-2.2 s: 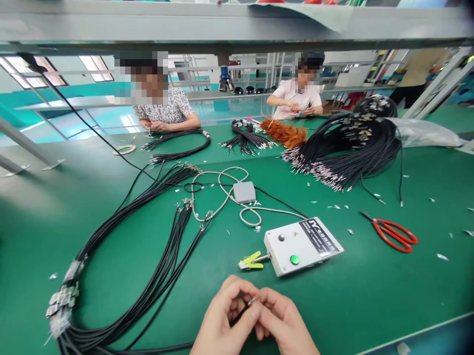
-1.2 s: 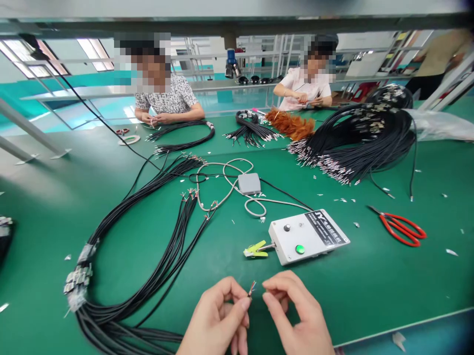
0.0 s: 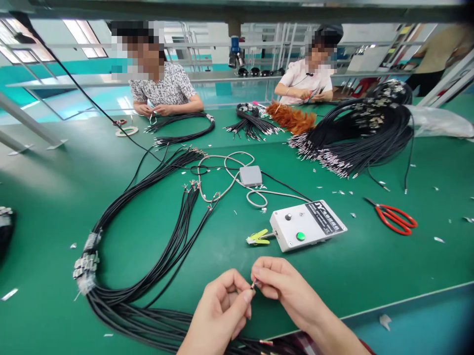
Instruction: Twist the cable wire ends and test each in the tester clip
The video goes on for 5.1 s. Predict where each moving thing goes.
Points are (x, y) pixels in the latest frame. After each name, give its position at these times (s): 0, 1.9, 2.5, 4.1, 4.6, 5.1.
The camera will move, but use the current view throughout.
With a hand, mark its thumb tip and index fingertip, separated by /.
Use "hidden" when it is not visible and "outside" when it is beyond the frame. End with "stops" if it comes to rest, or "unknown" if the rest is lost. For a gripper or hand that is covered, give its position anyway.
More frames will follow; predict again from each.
red-handled scissors: (393, 216) (273, 291) (263, 285) hidden (400, 221) (400, 221)
black cable with stripped end: (251, 289) (223, 301) (216, 304) hidden (249, 271) (258, 274)
left hand: (257, 285)/(246, 298) (229, 297)/(224, 306) (217, 312)/(218, 309) unknown
right hand: (249, 267)/(256, 283) (260, 322)/(271, 290) (249, 303)/(270, 291) unknown

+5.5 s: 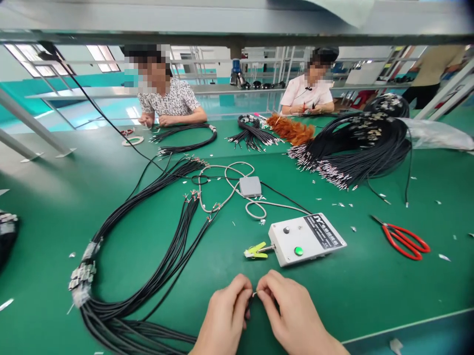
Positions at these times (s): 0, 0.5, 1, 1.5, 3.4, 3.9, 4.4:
black cable with stripped end: (251, 297) (251, 287) (238, 264) (242, 256) (159, 192) hidden hidden
left hand: (250, 285)/(252, 304) (247, 283)/(255, 295) (236, 259)/(239, 271) (239, 253)/(242, 265) (168, 197)/(165, 197) unknown
right hand: (264, 288)/(261, 301) (262, 287)/(258, 287) (265, 253)/(259, 248) (266, 247)/(265, 255) unknown

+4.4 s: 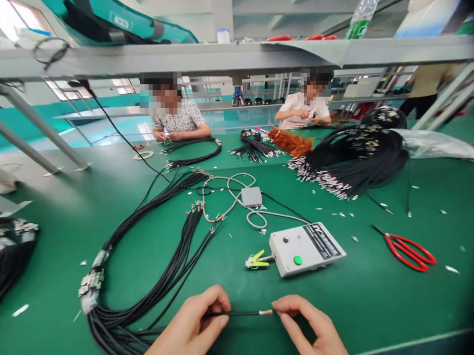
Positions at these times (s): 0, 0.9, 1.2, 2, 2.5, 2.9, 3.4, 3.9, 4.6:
black cable with stripped end: (238, 314) (255, 309) (254, 306) (248, 303) (254, 304) (251, 296) (242, 270) (242, 263) (243, 264)
left hand: (224, 317)/(226, 321) (252, 309)/(257, 331) (251, 305)/(255, 324) (258, 304)/(265, 300) (254, 296)/(255, 309) (248, 289)/(251, 302) (238, 265)/(241, 277) (238, 259)/(242, 271) (240, 259)/(243, 270)

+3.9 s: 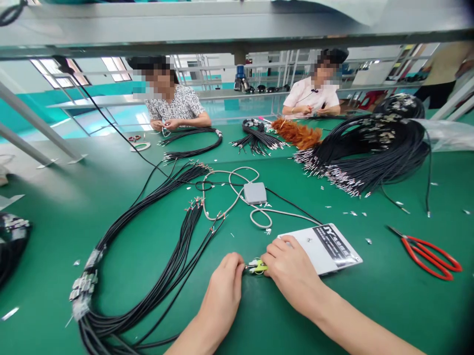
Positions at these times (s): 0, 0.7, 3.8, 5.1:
black cable with stripped end: hidden hidden (260, 336) (255, 318)
left hand: (240, 263)/(245, 276) (243, 263)/(246, 274) (253, 343)/outside (256, 320)/(259, 337)
right hand: (266, 262)/(269, 268) (295, 268)/(290, 259) (290, 326)/(272, 318) (262, 314)/(259, 319)

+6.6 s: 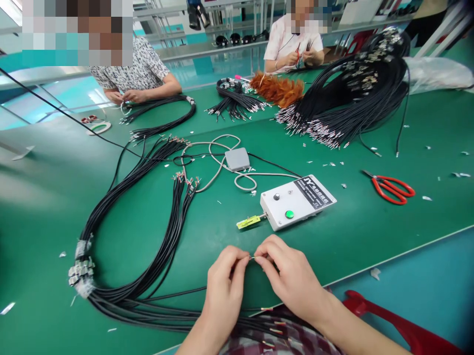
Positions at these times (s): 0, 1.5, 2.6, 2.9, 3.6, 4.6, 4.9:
black cable with stripped end: (249, 258) (235, 226) (205, 222) (155, 212) hidden hidden hidden
black cable with stripped end: hidden hidden hidden hidden (221, 294) (255, 260) (254, 263)
left hand: (245, 256)/(250, 266) (235, 223)/(235, 232) (201, 215)/(203, 221) (147, 190)/(147, 190) (206, 296)/(201, 307) (256, 261)/(256, 272) (254, 263)/(255, 275)
right hand: (262, 255)/(258, 262) (257, 217)/(258, 223) (304, 240)/(297, 242) (294, 257)/(286, 251) (290, 259)/(281, 255) (273, 253)/(267, 258) (266, 260)/(262, 269)

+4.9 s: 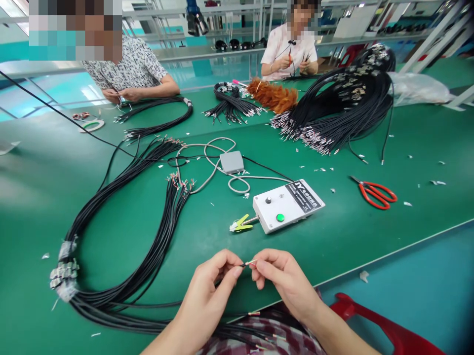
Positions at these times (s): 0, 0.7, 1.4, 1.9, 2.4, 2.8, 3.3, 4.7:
black cable with stripped end: (243, 265) (237, 267) (238, 258) (222, 238) (226, 230) (228, 231) (225, 230) hidden
left hand: (243, 265)/(244, 277) (251, 267)/(253, 262) (238, 255)/(236, 267) (225, 237)/(222, 246) (227, 228)/(225, 236) (230, 227)/(227, 234) (228, 227)/(227, 235) (212, 308)/(213, 311)
right hand: (254, 262)/(251, 271) (242, 265)/(246, 277) (248, 257)/(246, 250) (245, 229)/(242, 222) (247, 221)/(247, 228) (244, 225)/(244, 223) (289, 236)/(284, 233) (273, 265)/(266, 260)

